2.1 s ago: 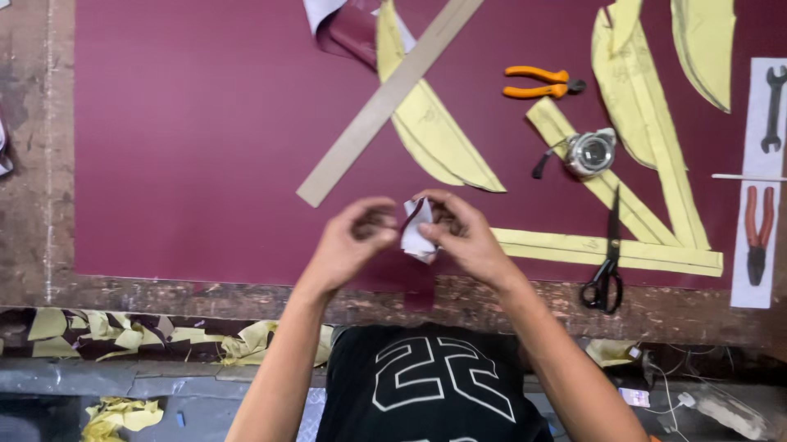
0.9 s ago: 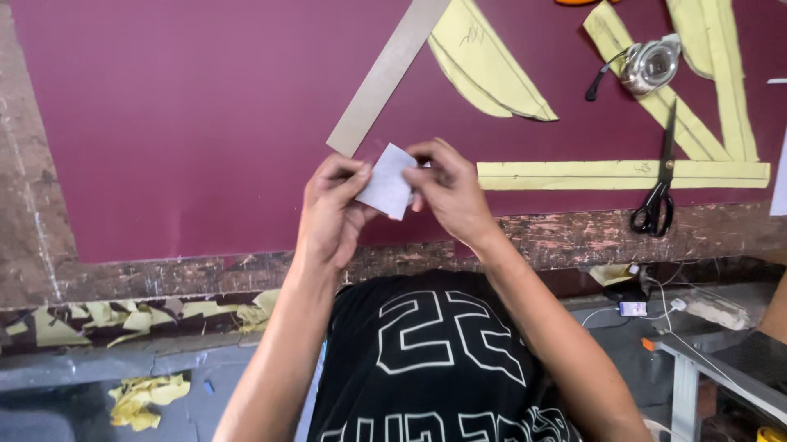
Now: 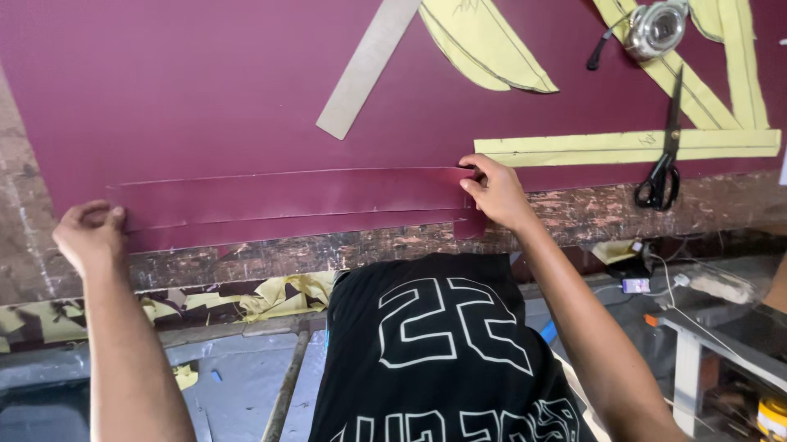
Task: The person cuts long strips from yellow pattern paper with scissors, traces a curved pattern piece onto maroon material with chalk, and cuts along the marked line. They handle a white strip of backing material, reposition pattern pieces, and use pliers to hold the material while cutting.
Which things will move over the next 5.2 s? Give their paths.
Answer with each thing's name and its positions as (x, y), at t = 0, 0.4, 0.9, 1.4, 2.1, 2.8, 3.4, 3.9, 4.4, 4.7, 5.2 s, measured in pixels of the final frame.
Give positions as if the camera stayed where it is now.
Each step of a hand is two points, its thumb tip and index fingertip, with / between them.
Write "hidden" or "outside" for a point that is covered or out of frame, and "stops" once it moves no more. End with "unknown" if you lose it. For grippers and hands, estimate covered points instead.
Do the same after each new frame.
maroon strip with white backing: (295, 196) (305, 201) (305, 201) (305, 201) (305, 201) (305, 201) (351, 186) (369, 179) (374, 178) stops
white marking pencil: (782, 43) (782, 43) (782, 43) (782, 43) hidden hidden (587, 106) (501, 161) (496, 166) (503, 166) (513, 131)
left hand: (121, 208)/(108, 201) (180, 207)/(143, 197) (295, 204)/(232, 187) (531, 182)/(532, 159) (500, 261)/(486, 246) (478, 225)/(452, 213) (500, 221)/(446, 201) (504, 223)/(454, 197) stops
right hand: (463, 184)/(462, 165) (477, 193)/(477, 177) (532, 214)/(531, 201) (671, 142)/(711, 126) outside unknown

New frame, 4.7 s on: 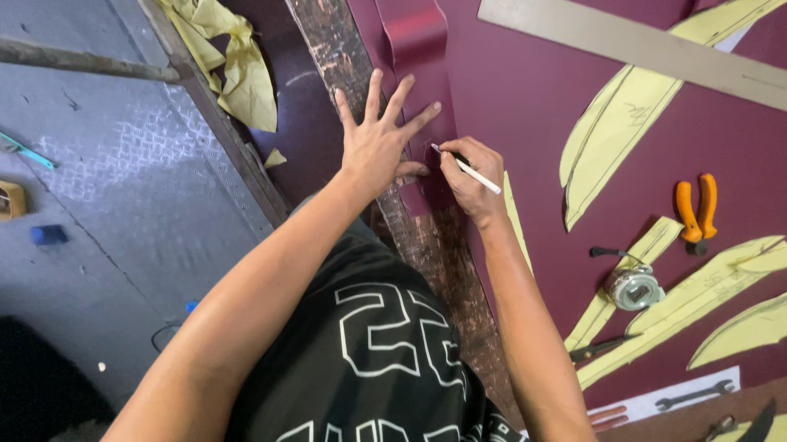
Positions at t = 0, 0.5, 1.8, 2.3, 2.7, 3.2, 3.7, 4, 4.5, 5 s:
maroon strip with white backing: (414, 37) (412, 38) (587, 176) (721, 192) stops
white marking pencil: (467, 169) (505, 164) (442, 247) (432, 296) (448, 299) (543, 333) (567, 325) (561, 320) (565, 346) outside
long yellow paper pattern strip: (520, 239) (520, 239) (520, 239) (520, 239) (520, 239) (571, 341) (563, 356) (583, 419) outside outside
black tailor's scissors: (583, 354) (583, 354) (583, 354) (583, 354) (583, 354) (592, 356) (603, 363) (614, 385) stops
left hand: (422, 174)/(439, 106) (424, 178)/(435, 108) (664, 164)/(716, 137) (703, 30)/outside (625, 99)/(656, 68) (499, 270)/(541, 260) (510, 293)/(530, 286) (511, 334)/(511, 318) (546, 358)/(583, 347) (600, 433)/(626, 419)
right hand: (444, 155)/(441, 149) (480, 152)/(475, 144) (447, 256)/(455, 234) (448, 289)/(447, 275) (476, 297)/(471, 285) (557, 341)/(571, 361) (581, 352)/(587, 360) (592, 365)/(590, 350) (588, 419)/(606, 408) outside

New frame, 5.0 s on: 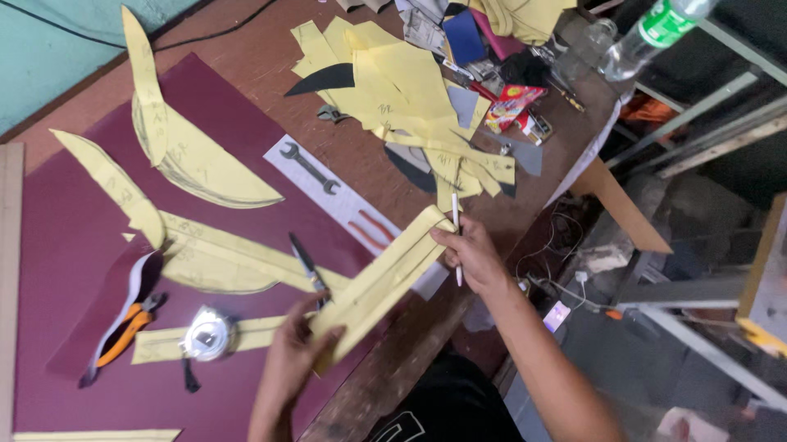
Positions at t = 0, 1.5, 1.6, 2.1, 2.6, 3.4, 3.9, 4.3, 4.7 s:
white marking pencil: (456, 239) hidden (471, 128) (428, 251) (435, 268) (439, 261) (451, 265) (456, 232) (449, 235)
black tailor's scissors: (315, 279) (315, 279) (315, 279) (315, 279) (315, 279) (315, 279) (315, 279) (314, 284) (298, 287)
left hand: (341, 327)/(327, 291) (376, 326)/(368, 321) (368, 341)/(361, 337) (392, 340)/(380, 311) (394, 326)/(386, 299) (346, 235)/(328, 218) (340, 243)/(322, 223) (333, 302)/(314, 303) (321, 306)/(305, 310)

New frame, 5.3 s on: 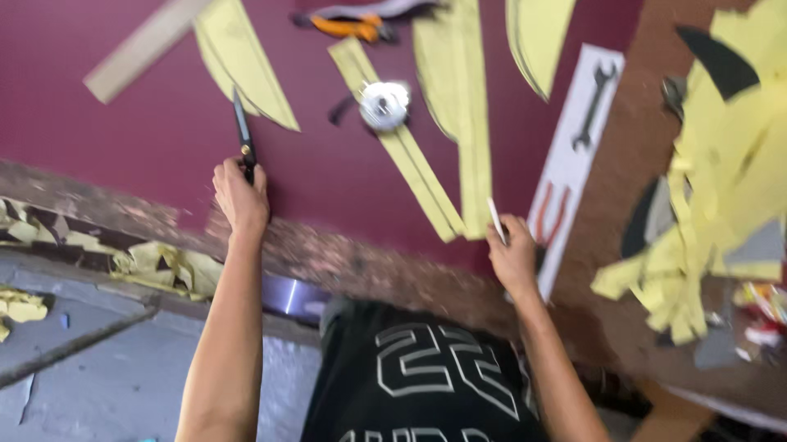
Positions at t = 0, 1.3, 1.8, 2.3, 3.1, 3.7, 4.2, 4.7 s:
white marking pencil: (497, 222) (540, 138) (510, 164) (485, 161) (492, 177) stops
black tailor's scissors: (246, 150) outside outside outside outside outside outside (77, 205)
silver tape measure: (384, 106) (533, 140) (545, 154) stops
left hand: (261, 167)/(244, 163) (197, 190)/(171, 166) (201, 268)/(186, 252) (247, 283)/(243, 266) (229, 240)/(224, 230) (137, 93)/(128, 89) (139, 131)/(143, 111) (252, 239)/(257, 223)
right hand: (491, 226)/(492, 224) (511, 149)/(563, 129) (507, 170)/(514, 168) (499, 174)/(505, 159) (430, 173)/(426, 158) (308, 270)/(303, 254) (245, 181)/(246, 174) (263, 239)/(256, 253)

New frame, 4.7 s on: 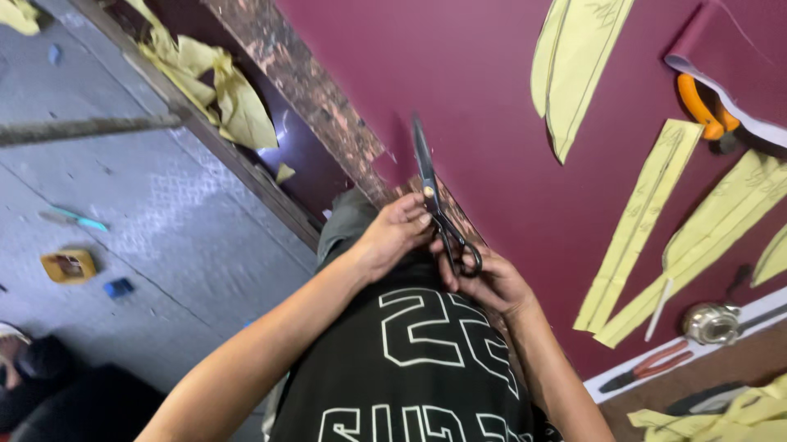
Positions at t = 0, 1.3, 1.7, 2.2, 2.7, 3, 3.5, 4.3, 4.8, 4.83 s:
black tailor's scissors: (434, 205) (425, 214) (428, 214) (423, 218) (533, 204) (536, 206) (534, 211) (523, 208) stops
long yellow paper pattern strip: (695, 252) (695, 252) (695, 252) (695, 252) (695, 252) (695, 252) (695, 252) (763, 234) (578, 161) (570, 135)
small maroon scrap: (387, 169) (389, 171) (389, 170) (365, 177) hidden hidden hidden hidden hidden hidden
left hand: (427, 218)/(435, 200) (397, 184)/(402, 193) (396, 184)/(401, 192) (366, 193)/(370, 195) (346, 123)/(332, 85) (385, 146)/(406, 113) (332, 152)/(353, 133) (348, 171)/(358, 141) (518, 127)/(511, 75) (516, 99)/(506, 50)
right hand: (467, 254)/(437, 248) (461, 263)/(450, 248) (458, 260)/(450, 247) (459, 264)/(455, 249) (507, 249)/(528, 231) (492, 250)/(514, 233) (505, 254)/(536, 233) (737, 245)/(747, 250) (561, 177)/(567, 154) (530, 172)/(535, 146)

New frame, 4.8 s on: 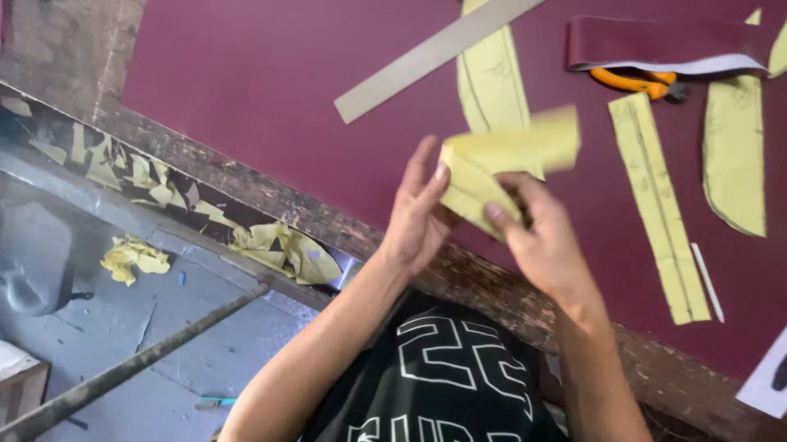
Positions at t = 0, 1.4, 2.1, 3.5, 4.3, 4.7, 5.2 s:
long yellow paper pattern strip: (492, 172) (302, 173) (297, 171) (306, 175) stops
left hand: (439, 170)/(431, 139) (215, 133)/(190, 109) (309, 206)/(322, 180) (316, 212)/(332, 188) stops
right hand: (489, 208)/(488, 187) (421, 228)/(434, 213) (418, 238)/(428, 212) (443, 237)/(453, 221) (427, 235)/(438, 221) (429, 235)/(440, 226) (427, 236)/(447, 228)

